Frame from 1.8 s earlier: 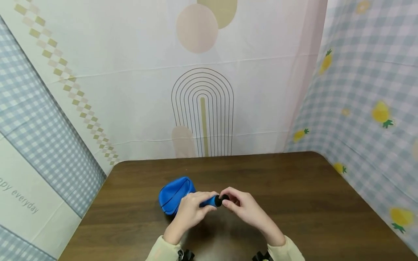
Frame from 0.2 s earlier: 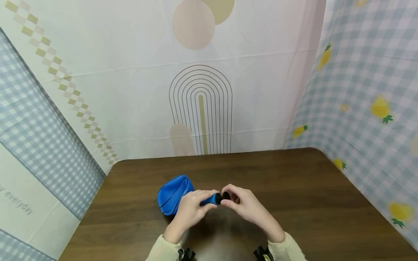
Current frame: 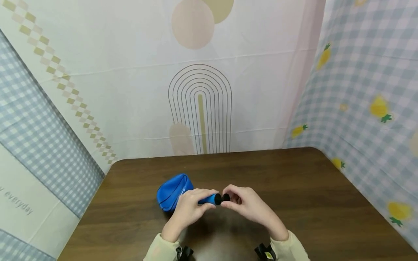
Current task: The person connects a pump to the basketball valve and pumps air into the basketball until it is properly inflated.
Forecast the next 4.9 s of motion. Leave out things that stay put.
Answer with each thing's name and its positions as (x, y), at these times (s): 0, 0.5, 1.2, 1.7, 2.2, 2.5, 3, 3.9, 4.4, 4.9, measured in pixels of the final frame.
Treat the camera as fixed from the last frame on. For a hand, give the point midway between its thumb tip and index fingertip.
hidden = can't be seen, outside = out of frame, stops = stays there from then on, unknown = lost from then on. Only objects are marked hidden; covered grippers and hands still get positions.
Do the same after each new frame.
blue and black hand pump: (212, 199) (205, 194) (213, 203) (209, 199) (209, 200) (211, 201) (211, 197) (210, 198) (211, 198) (208, 197)
left hand: (219, 199) (213, 193) (221, 203) (218, 198) (218, 198) (219, 200) (219, 197) stops
right hand: (224, 200) (241, 195) (223, 204) (232, 202) (236, 202) (224, 203) (227, 198) (225, 197) (224, 199) (238, 196)

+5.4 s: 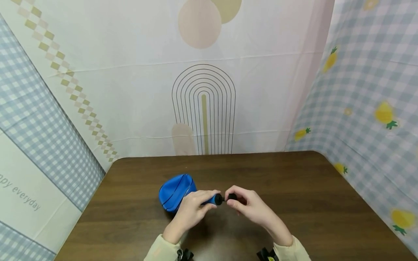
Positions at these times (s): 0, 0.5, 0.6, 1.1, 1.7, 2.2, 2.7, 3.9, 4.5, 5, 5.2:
right hand: (227, 201) (223, 205) (224, 205) (239, 198) (236, 199) (222, 203) (224, 202) (223, 208) (246, 201) (238, 199) (227, 200)

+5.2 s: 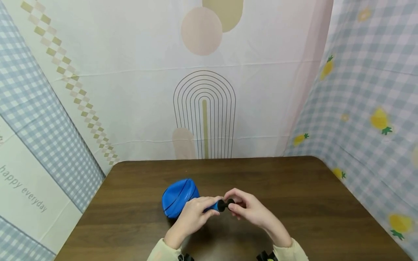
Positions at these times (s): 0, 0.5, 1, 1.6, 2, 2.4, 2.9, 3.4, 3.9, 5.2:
right hand: (227, 203) (225, 206) (231, 201) (248, 197) (235, 195) (224, 201) (224, 204) (243, 196) (229, 199) (242, 199)

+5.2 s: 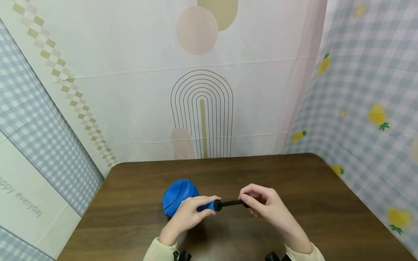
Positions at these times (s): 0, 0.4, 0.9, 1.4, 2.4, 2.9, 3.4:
blue and black hand pump: (212, 206) (213, 206) (215, 208) (213, 204) (209, 200) (203, 193) (205, 194)
small blue basketball: (180, 199) (182, 199) (182, 200) (180, 198) (175, 192) stops
left hand: (220, 204) (221, 205) (222, 206) (220, 204) (216, 200) (209, 193) (212, 194)
right hand: (242, 198) (238, 198) (225, 205) (244, 198) (218, 203) (234, 197) (228, 198)

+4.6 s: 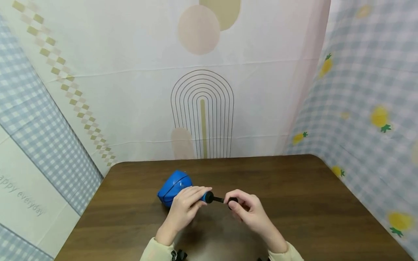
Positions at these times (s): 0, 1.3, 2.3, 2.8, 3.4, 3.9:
blue and black hand pump: (205, 196) (202, 192) (205, 195) (212, 201) (207, 196) (212, 199)
right hand: (229, 202) (224, 207) (232, 209) (219, 205) (236, 207) (227, 204)

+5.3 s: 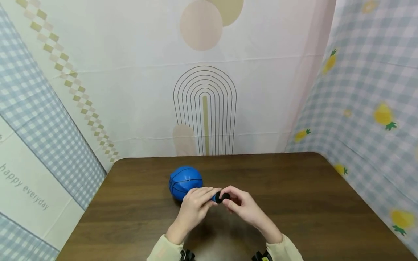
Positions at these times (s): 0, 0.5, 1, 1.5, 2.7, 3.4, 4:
right hand: (223, 199) (241, 194) (225, 198) (233, 193) (230, 192) (221, 197) (241, 189)

